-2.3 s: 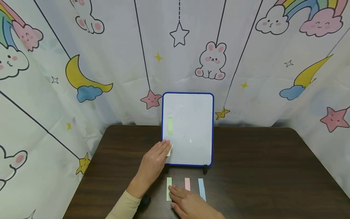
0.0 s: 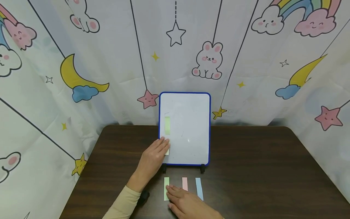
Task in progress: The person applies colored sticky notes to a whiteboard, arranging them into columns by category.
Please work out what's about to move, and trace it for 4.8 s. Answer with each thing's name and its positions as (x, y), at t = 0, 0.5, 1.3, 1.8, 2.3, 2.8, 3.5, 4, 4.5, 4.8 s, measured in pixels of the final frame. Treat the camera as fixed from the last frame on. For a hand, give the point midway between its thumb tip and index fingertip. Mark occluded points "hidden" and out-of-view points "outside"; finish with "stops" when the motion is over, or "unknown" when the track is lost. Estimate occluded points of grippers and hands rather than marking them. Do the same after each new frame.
left hand: (168, 148) (168, 149) (168, 150) (168, 149) (168, 149) (168, 150) (170, 154) stops
right hand: (167, 200) (167, 200) (168, 197) (183, 175) (199, 159) (203, 158) stops

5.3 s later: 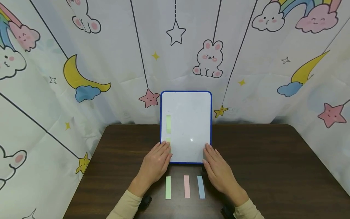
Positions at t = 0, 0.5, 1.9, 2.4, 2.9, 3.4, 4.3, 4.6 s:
left hand: (172, 152) (183, 163) (192, 187) (192, 190) (191, 188) (192, 185) stops
right hand: (205, 156) (202, 161) (195, 189) (194, 193) (193, 193) stops

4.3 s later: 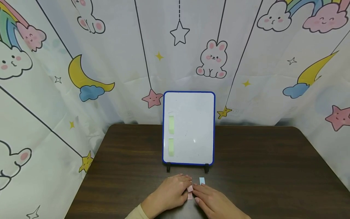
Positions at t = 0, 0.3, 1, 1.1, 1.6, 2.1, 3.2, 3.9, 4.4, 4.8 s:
pink sticky note: (190, 188) (190, 187) (191, 185) (191, 185) (191, 183) (190, 180) (189, 177) (189, 176) stops
left hand: (192, 187) (193, 185) (194, 184) (193, 184) (193, 183) (192, 181) (191, 178) stops

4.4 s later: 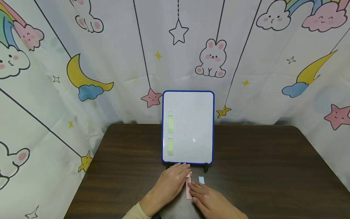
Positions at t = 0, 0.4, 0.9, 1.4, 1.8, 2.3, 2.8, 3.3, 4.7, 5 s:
pink sticky note: (189, 175) (189, 174) (189, 170) (188, 156) (184, 142) (182, 132) (183, 125) (185, 126) stops
left hand: (191, 175) (191, 175) (190, 168) (189, 153) (185, 139) (184, 128) (185, 121) (186, 121) (187, 125) (188, 125)

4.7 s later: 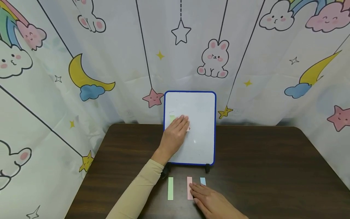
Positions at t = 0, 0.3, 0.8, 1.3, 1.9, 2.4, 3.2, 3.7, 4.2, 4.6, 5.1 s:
right hand: (192, 197) (192, 195) (200, 180) (205, 167) (206, 163) (206, 163) (207, 163) (207, 163) (207, 163) (207, 163) (207, 166)

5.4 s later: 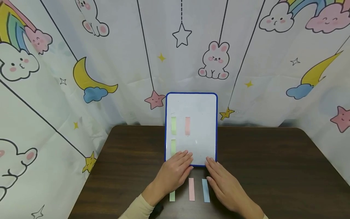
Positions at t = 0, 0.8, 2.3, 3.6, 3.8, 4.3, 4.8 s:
left hand: (194, 164) (194, 188) (192, 190) (194, 186) stops
right hand: (208, 172) (198, 191) (196, 196) (194, 195) stops

